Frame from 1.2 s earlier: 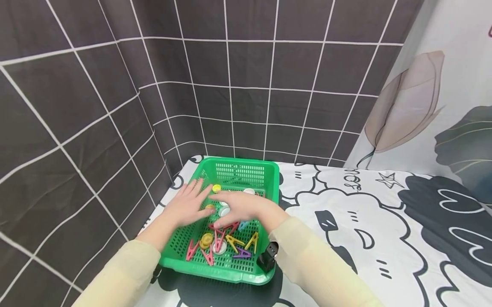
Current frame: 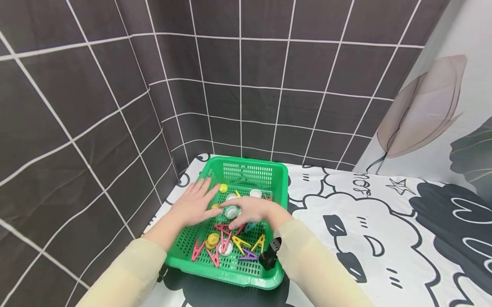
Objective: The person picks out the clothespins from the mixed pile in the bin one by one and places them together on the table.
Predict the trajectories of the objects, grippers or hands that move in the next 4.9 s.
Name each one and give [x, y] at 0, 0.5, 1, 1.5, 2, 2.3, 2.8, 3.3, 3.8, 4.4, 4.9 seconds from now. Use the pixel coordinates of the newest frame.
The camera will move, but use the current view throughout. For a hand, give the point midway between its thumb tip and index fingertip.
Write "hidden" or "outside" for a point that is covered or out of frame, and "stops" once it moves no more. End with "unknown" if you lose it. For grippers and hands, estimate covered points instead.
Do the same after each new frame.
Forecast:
pink clothespin: [225, 242] [225, 242] [225, 242] [225, 242] [225, 242] [225, 242] [224, 237] [226, 222] [239, 199] [259, 184] [271, 179]
right hand: [226, 217] [228, 223] [227, 231] [226, 233] [226, 236] [226, 239] [227, 235] [232, 220] [246, 199] [266, 185] [280, 181]

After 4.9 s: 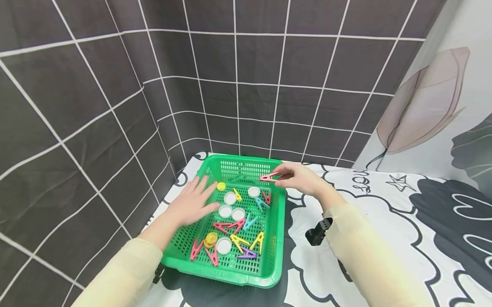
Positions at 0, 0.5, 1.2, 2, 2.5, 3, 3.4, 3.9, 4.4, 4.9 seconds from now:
pink clothespin: [268, 177] [284, 173] [304, 177] [306, 185] [310, 188] [309, 192] [308, 194] [306, 197] stops
right hand: [277, 180] [292, 176] [310, 181] [313, 190] [316, 193] [314, 197] [314, 199] [312, 202] [309, 205] [307, 208]

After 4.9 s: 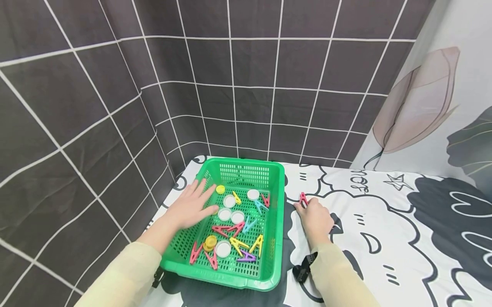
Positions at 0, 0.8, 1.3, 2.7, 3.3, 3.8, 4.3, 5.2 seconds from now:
right hand: [306, 209] [307, 208] [309, 204] [292, 157] [262, 160] [238, 181] [229, 203] [226, 224]

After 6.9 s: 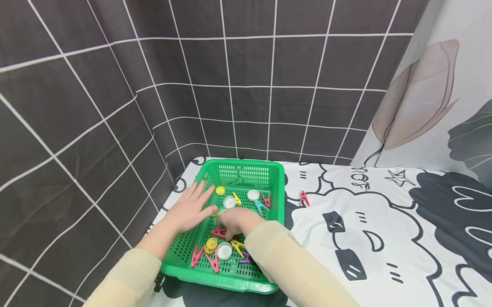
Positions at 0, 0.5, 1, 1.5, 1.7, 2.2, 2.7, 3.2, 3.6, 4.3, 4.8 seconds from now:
pink clothespin: [218, 233] [216, 224] [225, 206] [235, 194] [242, 188] [250, 176] [266, 167] [295, 165] [311, 173] [321, 187] [323, 196]
right hand: [224, 238] [220, 228] [229, 210] [240, 199] [246, 194] [254, 183] [271, 172] [299, 169] [316, 178] [327, 193] [327, 201]

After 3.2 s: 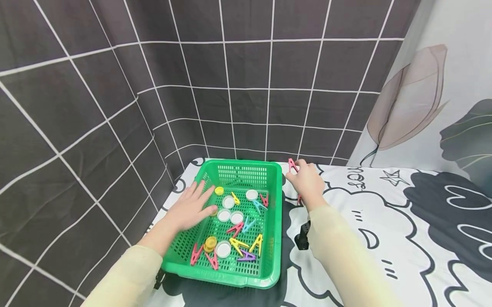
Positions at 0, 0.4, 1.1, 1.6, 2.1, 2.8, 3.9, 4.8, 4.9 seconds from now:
pink clothespin: [292, 165] [308, 173] [318, 186] [319, 196] [321, 198] hidden [320, 199] stops
right hand: [296, 169] [313, 177] [323, 192] [324, 200] [326, 202] [325, 183] [285, 157] [250, 170] [244, 175]

